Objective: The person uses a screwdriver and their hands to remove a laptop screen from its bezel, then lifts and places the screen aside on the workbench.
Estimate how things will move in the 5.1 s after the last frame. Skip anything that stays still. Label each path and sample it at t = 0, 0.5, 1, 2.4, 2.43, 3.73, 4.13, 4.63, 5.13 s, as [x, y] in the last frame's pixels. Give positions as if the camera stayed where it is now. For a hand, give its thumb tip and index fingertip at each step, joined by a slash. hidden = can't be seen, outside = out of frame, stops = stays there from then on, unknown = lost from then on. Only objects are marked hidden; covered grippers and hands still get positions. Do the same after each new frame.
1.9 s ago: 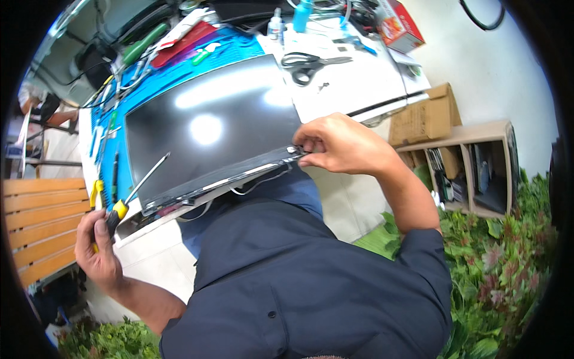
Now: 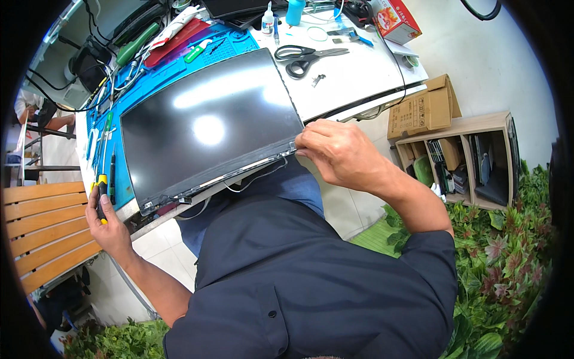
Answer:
laptop screen panel: [212, 129] [213, 126] [215, 125] [212, 126] [212, 126] [203, 126] [205, 127] [204, 126] [196, 127]
yellow and black screwdriver: [103, 180] [103, 178] [100, 177] [100, 181] [100, 182] [112, 170] [116, 168] [113, 171] [107, 174]
left hand: [102, 195]/[96, 187] [102, 195]/[96, 187] [98, 193]/[93, 185] [99, 199]/[94, 191] [99, 200]/[94, 191] [118, 188]/[107, 184] [125, 195]/[113, 190] [119, 203]/[114, 193] [142, 209]/[141, 199]
right hand: [308, 153]/[308, 148] [307, 147]/[307, 142] [311, 146]/[311, 134] [298, 135]/[296, 142] [298, 134]/[296, 141] [308, 143]/[304, 135] [311, 144]/[307, 133] [312, 141]/[309, 131] [312, 138]/[311, 119]

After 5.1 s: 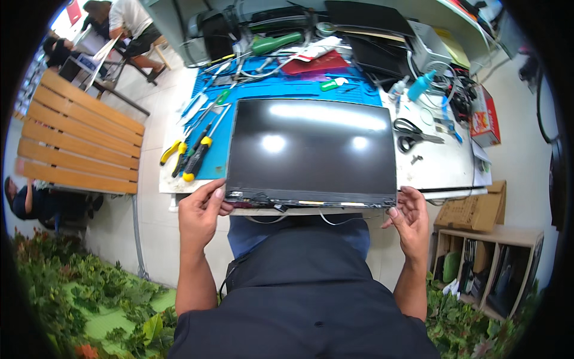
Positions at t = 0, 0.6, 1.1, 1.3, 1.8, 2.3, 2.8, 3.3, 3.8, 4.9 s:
laptop screen panel: [312, 152] [325, 148] [323, 163] [324, 159] [320, 144] [315, 150] [313, 155] [322, 159] [336, 154] [379, 24]
left hand: [222, 191]/[223, 181] [223, 197]/[226, 176] [181, 195]/[184, 163] [181, 197]/[183, 165] [179, 197]/[176, 166] [209, 198]/[212, 167] [216, 194]/[229, 165] [228, 183]/[247, 168] [207, 169]/[235, 158] [337, 20]/[326, 28]
right hand: [396, 205]/[400, 189] [406, 198]/[399, 181] [400, 149]/[367, 133] [391, 111]/[362, 96] [342, 107]/[305, 99] [410, 111]/[386, 95] [416, 130]/[392, 123] [428, 143]/[403, 138] [470, 215]/[440, 193] [452, 202]/[440, 188]

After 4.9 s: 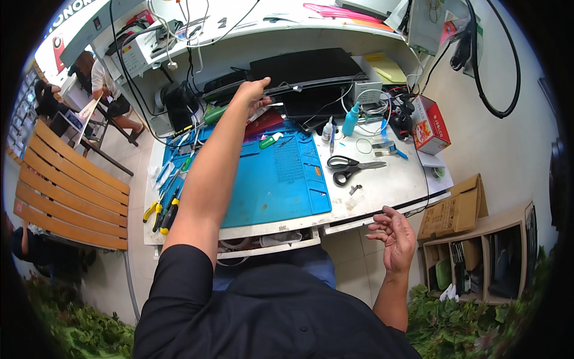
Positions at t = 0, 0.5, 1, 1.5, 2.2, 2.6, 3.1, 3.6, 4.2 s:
left hand: [269, 77]/[264, 85] [216, 189]/[222, 167] [183, 277]/[178, 277] [200, 327]/[202, 327] [177, 347]/[179, 340] [170, 337]/[172, 329] [169, 315]/[190, 316] [164, 297]/[177, 284] [180, 274]/[184, 271]
right hand: [397, 216]/[385, 207] [337, 253]/[327, 249] [298, 231]/[298, 232] [202, 317]/[200, 316] [185, 346]/[179, 338] [181, 333]/[177, 327] [177, 304]/[178, 299] [200, 265]/[208, 264] [198, 270]/[208, 270]

